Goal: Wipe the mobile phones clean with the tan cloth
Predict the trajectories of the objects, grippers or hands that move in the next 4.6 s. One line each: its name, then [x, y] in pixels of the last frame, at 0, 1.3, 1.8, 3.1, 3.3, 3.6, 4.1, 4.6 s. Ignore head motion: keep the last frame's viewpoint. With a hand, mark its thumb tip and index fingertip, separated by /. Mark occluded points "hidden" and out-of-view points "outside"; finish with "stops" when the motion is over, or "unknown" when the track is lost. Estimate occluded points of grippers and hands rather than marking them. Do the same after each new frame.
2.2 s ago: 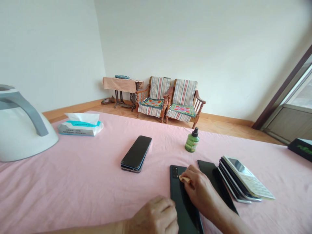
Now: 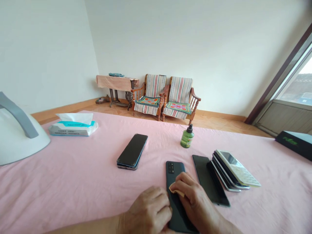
tan cloth: [175, 190] [173, 216] [171, 195] [170, 204] [173, 199] [182, 204] [189, 203] [184, 167]
dark blue-backed smartphone: [177, 198] [177, 186] [176, 180] [177, 182] [178, 182] [179, 191] [180, 193] [182, 194]
left hand: [181, 229]/[172, 219] [163, 222]/[174, 186] [165, 217]/[173, 186] unknown
right hand: [179, 192]/[170, 198] [173, 210]/[169, 215] [173, 199]/[166, 199] [166, 201]/[167, 203] [175, 204]/[170, 203] [188, 208]/[178, 207] [194, 207]/[186, 209] [188, 167]/[182, 171]

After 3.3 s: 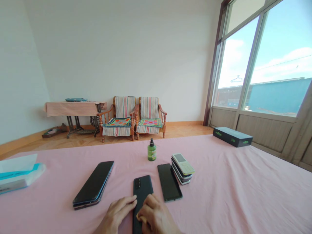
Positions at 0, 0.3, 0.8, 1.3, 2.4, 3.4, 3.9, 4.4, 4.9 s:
tan cloth: [141, 218] [147, 217] [153, 213] [150, 181] [143, 190] [147, 188] [143, 183] [142, 179] [138, 181]
dark blue-backed smartphone: [143, 198] [143, 206] [143, 207] [145, 207] [144, 209] stops
right hand: [142, 223]/[137, 224] [152, 219]/[143, 223] [157, 215]/[149, 221] [153, 179]/[148, 186] [146, 189]/[141, 197] [148, 187]/[142, 193] [147, 184]/[141, 191] [145, 179]/[139, 184] [142, 180]/[135, 186]

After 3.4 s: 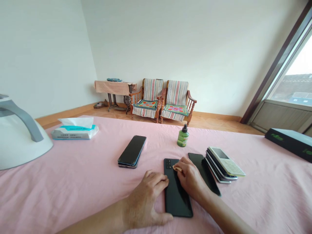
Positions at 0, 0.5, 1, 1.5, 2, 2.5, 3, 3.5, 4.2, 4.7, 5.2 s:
tan cloth: [177, 168] [173, 163] [171, 159] [168, 160] [182, 183] [189, 181] [172, 183] [171, 183] [168, 172] [177, 170] [199, 215]
dark blue-backed smartphone: [176, 187] [176, 186] [176, 188] [176, 189] [175, 186] [176, 184] [159, 172] [160, 170] [163, 174] [162, 174] [169, 174]
left hand: [171, 226]/[173, 184] [172, 226]/[173, 184] [172, 227]/[173, 186] [173, 227]/[171, 185] [170, 223]/[171, 185] [167, 220]/[170, 183] [159, 198]/[158, 194] [156, 176]/[151, 186] [154, 186]/[155, 195] [156, 181]/[150, 190] [164, 176]/[158, 182]
right hand: [178, 168]/[172, 171] [176, 165]/[171, 169] [174, 159]/[169, 163] [171, 160]/[165, 163] [181, 181]/[174, 185] [180, 170]/[179, 171] [165, 171]/[164, 175] [169, 175]/[162, 178] [173, 173]/[164, 167] [176, 170]/[170, 161] [195, 208]/[187, 203]

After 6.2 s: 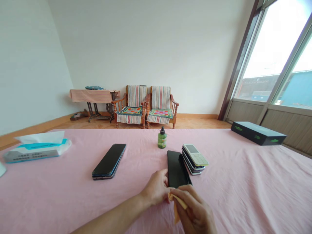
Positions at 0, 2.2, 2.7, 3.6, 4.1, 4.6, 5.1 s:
tan cloth: [176, 204] hidden hidden [173, 211] [163, 177] [146, 169] [152, 162]
dark blue-backed smartphone: [177, 170] [160, 163] stops
black smartphone: [110, 159] [112, 159] [134, 172] [149, 194] stops
left hand: [178, 195]/[177, 181] [109, 174]/[106, 154] [126, 190]/[127, 169] [133, 233]/[143, 187] outside/[148, 204] [147, 226]/[147, 206] [146, 218]/[148, 207]

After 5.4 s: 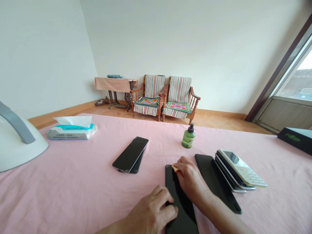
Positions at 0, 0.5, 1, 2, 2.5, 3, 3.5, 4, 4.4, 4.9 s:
tan cloth: [175, 168] [172, 170] [169, 170] [171, 169] [178, 168] [171, 169] [171, 165] [174, 164] [180, 169] [188, 174]
left hand: [179, 228]/[178, 217] [179, 226]/[177, 216] [179, 226]/[177, 216] outside/[178, 215] outside/[178, 215] outside/[177, 216] outside/[177, 215] outside/[178, 215] outside/[180, 215] outside/[181, 216]
right hand: [180, 169]/[173, 175] [176, 170]/[169, 177] [176, 170]/[168, 175] [175, 170]/[168, 176] [181, 169]/[174, 172] [178, 170]/[171, 174] [175, 165]/[170, 170] [178, 164]/[171, 168] [189, 165]/[186, 172] [192, 172]/[187, 177]

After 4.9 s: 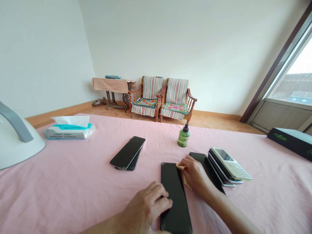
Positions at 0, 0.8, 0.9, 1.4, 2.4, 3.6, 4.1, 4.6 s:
tan cloth: [182, 172] [183, 173] [186, 180] [183, 178] [173, 178] [165, 175] [165, 165] [164, 166]
left hand: outside/[174, 209] outside/[173, 208] outside/[172, 207] outside/[174, 209] outside/[168, 215] outside/[165, 208] stops
right hand: [186, 170]/[181, 174] [185, 171]/[180, 174] [186, 175]/[181, 178] [184, 173]/[179, 176] [178, 177]/[171, 180] [170, 173]/[162, 176] [169, 166]/[162, 170] [167, 165]/[160, 170]

